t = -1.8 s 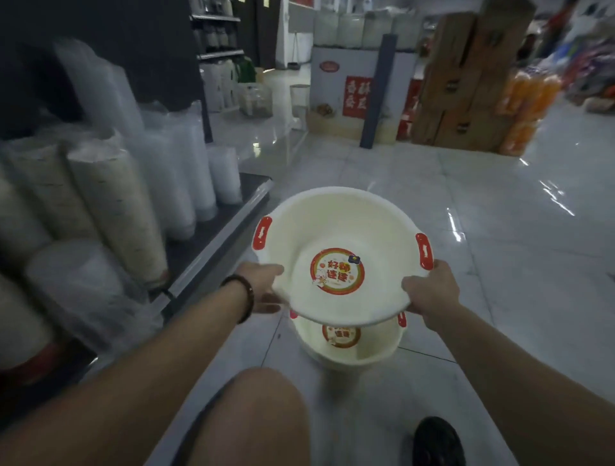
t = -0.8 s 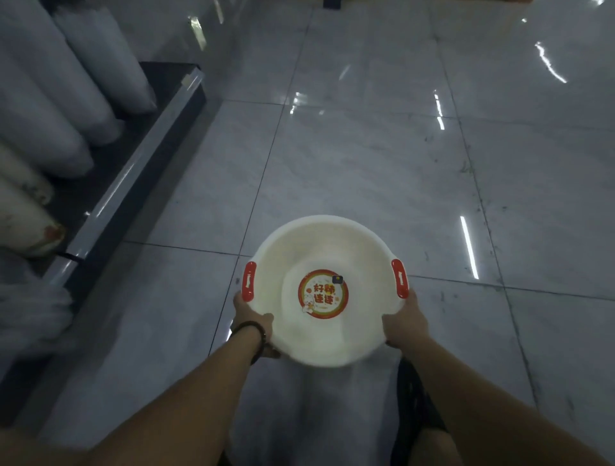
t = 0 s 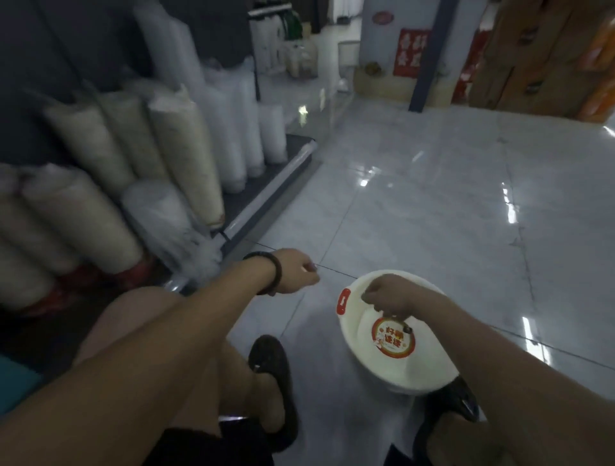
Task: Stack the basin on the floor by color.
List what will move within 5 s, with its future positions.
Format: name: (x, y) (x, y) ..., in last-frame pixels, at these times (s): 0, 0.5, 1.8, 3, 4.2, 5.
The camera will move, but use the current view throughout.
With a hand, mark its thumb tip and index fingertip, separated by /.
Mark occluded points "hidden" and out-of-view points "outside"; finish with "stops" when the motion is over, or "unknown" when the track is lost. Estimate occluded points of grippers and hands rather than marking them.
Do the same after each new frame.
left hand: (319, 273)/(312, 271) outside/(21, 271) outside outside outside outside
right hand: (365, 295)/(369, 299) outside/(18, 260) outside outside outside outside

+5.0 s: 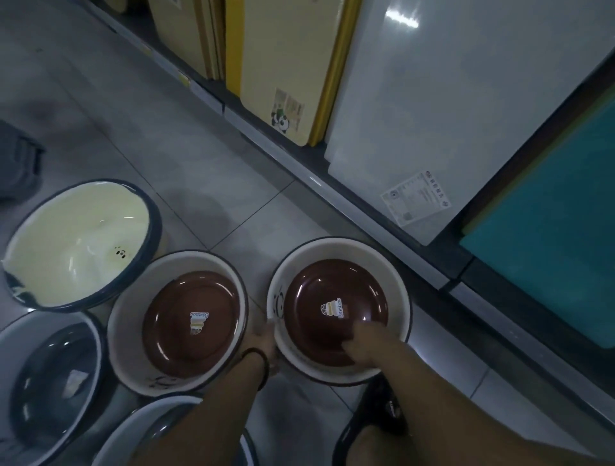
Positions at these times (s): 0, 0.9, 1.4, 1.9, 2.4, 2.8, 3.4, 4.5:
reddish-brown basin: (338, 309) (274, 453) (274, 453) hidden hidden hidden hidden hidden
reddish-brown basin: (179, 322) (231, 279) (329, 294) (332, 309) (313, 304) (269, 296) (236, 305) (236, 305)
blue-gray basin: (163, 434) (163, 434) (163, 434) (163, 434) (163, 434) (163, 434) outside (139, 441)
left hand: (274, 316)/(276, 329) (211, 361)/(220, 351) (283, 342)/(272, 335) (289, 347)/(270, 329) (282, 358)/(263, 341) (243, 355)/(229, 344) (113, 440)/(113, 436) outside
right hand: (346, 344)/(353, 337) (280, 274)/(287, 282) (390, 346)/(389, 342) (374, 341)/(385, 345) (362, 336)/(368, 313) (319, 318)/(323, 306) (148, 374)/(169, 361) (85, 439)/(129, 379)

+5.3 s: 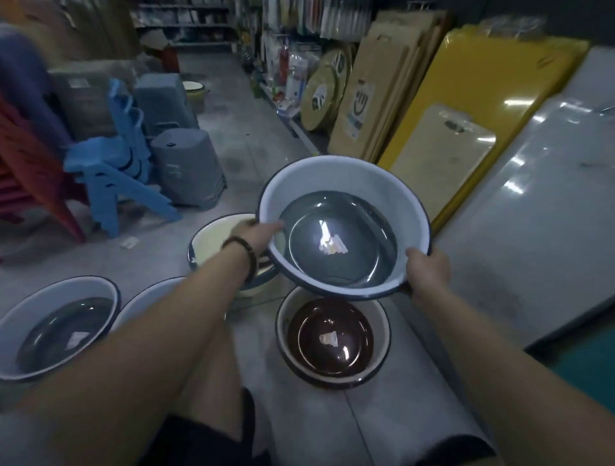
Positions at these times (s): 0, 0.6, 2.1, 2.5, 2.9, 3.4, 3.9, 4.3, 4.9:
blue-gray basin: (343, 227) (336, 327) (357, 329) (357, 329) (357, 329) (357, 329) (357, 329) (357, 329) hidden
blue-gray basin: (149, 300) (149, 300) (149, 300) (164, 309) (193, 339) (237, 292) (317, 283) (338, 297) (328, 307)
left hand: (287, 226)/(280, 232) (294, 328)/(282, 313) (184, 293)/(193, 295) (158, 298)/(159, 303) (159, 324)/(149, 329) (195, 324)/(178, 322) (276, 307)/(270, 292) (296, 321)/(287, 311) unknown
right hand: (408, 250)/(410, 246) (380, 337)/(375, 345) (210, 341)/(209, 344) (201, 343)/(204, 350) (230, 375)/(233, 375) (275, 341)/(275, 346) (374, 316)/(377, 307) (384, 338)/(394, 330) (373, 348)/(378, 340)

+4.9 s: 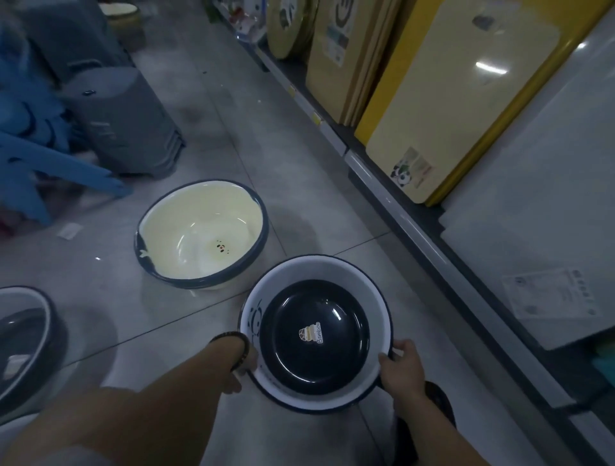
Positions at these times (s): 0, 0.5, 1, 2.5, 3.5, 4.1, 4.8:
blue-gray basin: (315, 332) (138, 410) hidden hidden hidden hidden hidden
blue-gray basin: (13, 429) (13, 429) outside (156, 340) (211, 359) (212, 338) (212, 338)
blue-gray basin: (21, 346) (21, 346) (21, 346) (21, 346) (21, 346) outside (96, 408)
right hand: (380, 355)/(387, 347) (274, 378)/(283, 373) outside (196, 366)/(202, 362) (267, 357)/(267, 366) (35, 388)/(53, 369) (36, 432)/(67, 408)

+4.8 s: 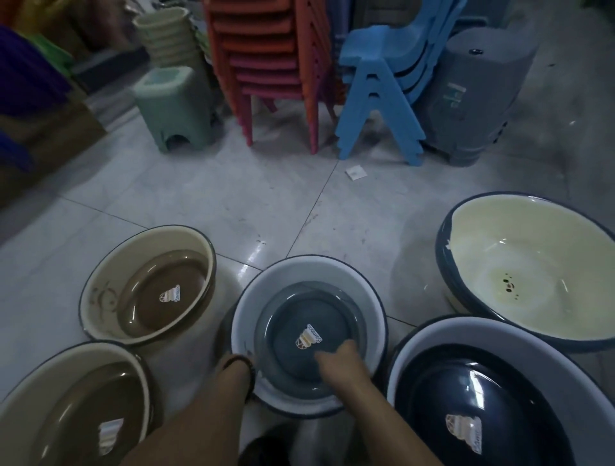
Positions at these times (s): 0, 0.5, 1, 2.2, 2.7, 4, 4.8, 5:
blue-gray basin: (308, 333) (304, 286) outside outside outside stops
tan basin: (147, 284) (147, 284) (147, 284) (147, 284) (147, 284) (258, 232) (532, 417) (500, 416)
left hand: (248, 356)/(245, 365) (222, 274)/(217, 273) (422, 370)/(400, 326) (442, 433)/(413, 390) (157, 371)/(163, 368) (98, 323)/(96, 324) (463, 443)/(443, 387) (440, 416)/(405, 399)
right hand: (319, 354)/(335, 346) (402, 302)/(423, 297) outside outside (235, 443)/(234, 445) (303, 306)/(297, 288) outside outside

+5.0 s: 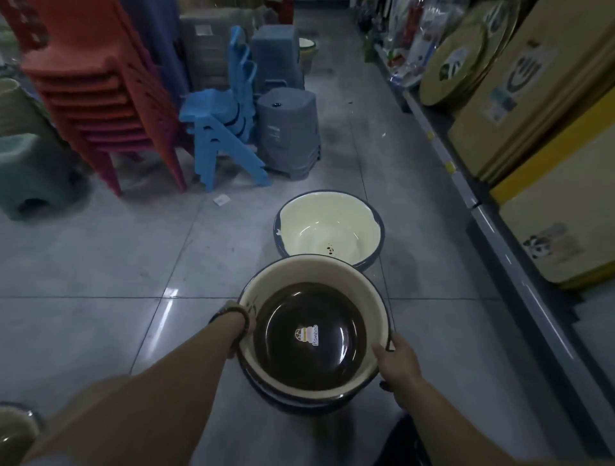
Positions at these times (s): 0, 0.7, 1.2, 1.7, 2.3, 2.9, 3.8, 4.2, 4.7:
tan basin: (313, 327) (315, 337) (350, 319) (350, 319) (350, 319) (350, 319) (350, 319) hidden hidden
tan basin: (17, 430) (17, 430) (17, 430) outside (39, 420) (241, 251) (308, 315) (309, 332) (305, 330)
left hand: (246, 322)/(234, 326) (256, 332)/(241, 324) (82, 376)/(83, 383) outside outside (161, 321)/(155, 304) (240, 300)/(236, 284) (245, 320)/(242, 308) (269, 320)/(262, 299)
right hand: (374, 345)/(373, 334) (364, 352)/(386, 341) (138, 369)/(135, 375) (36, 464)/(48, 462) (15, 406)/(34, 410) (278, 293)/(274, 287) (374, 326)/(371, 313) (374, 339)/(368, 328) (348, 337)/(379, 319)

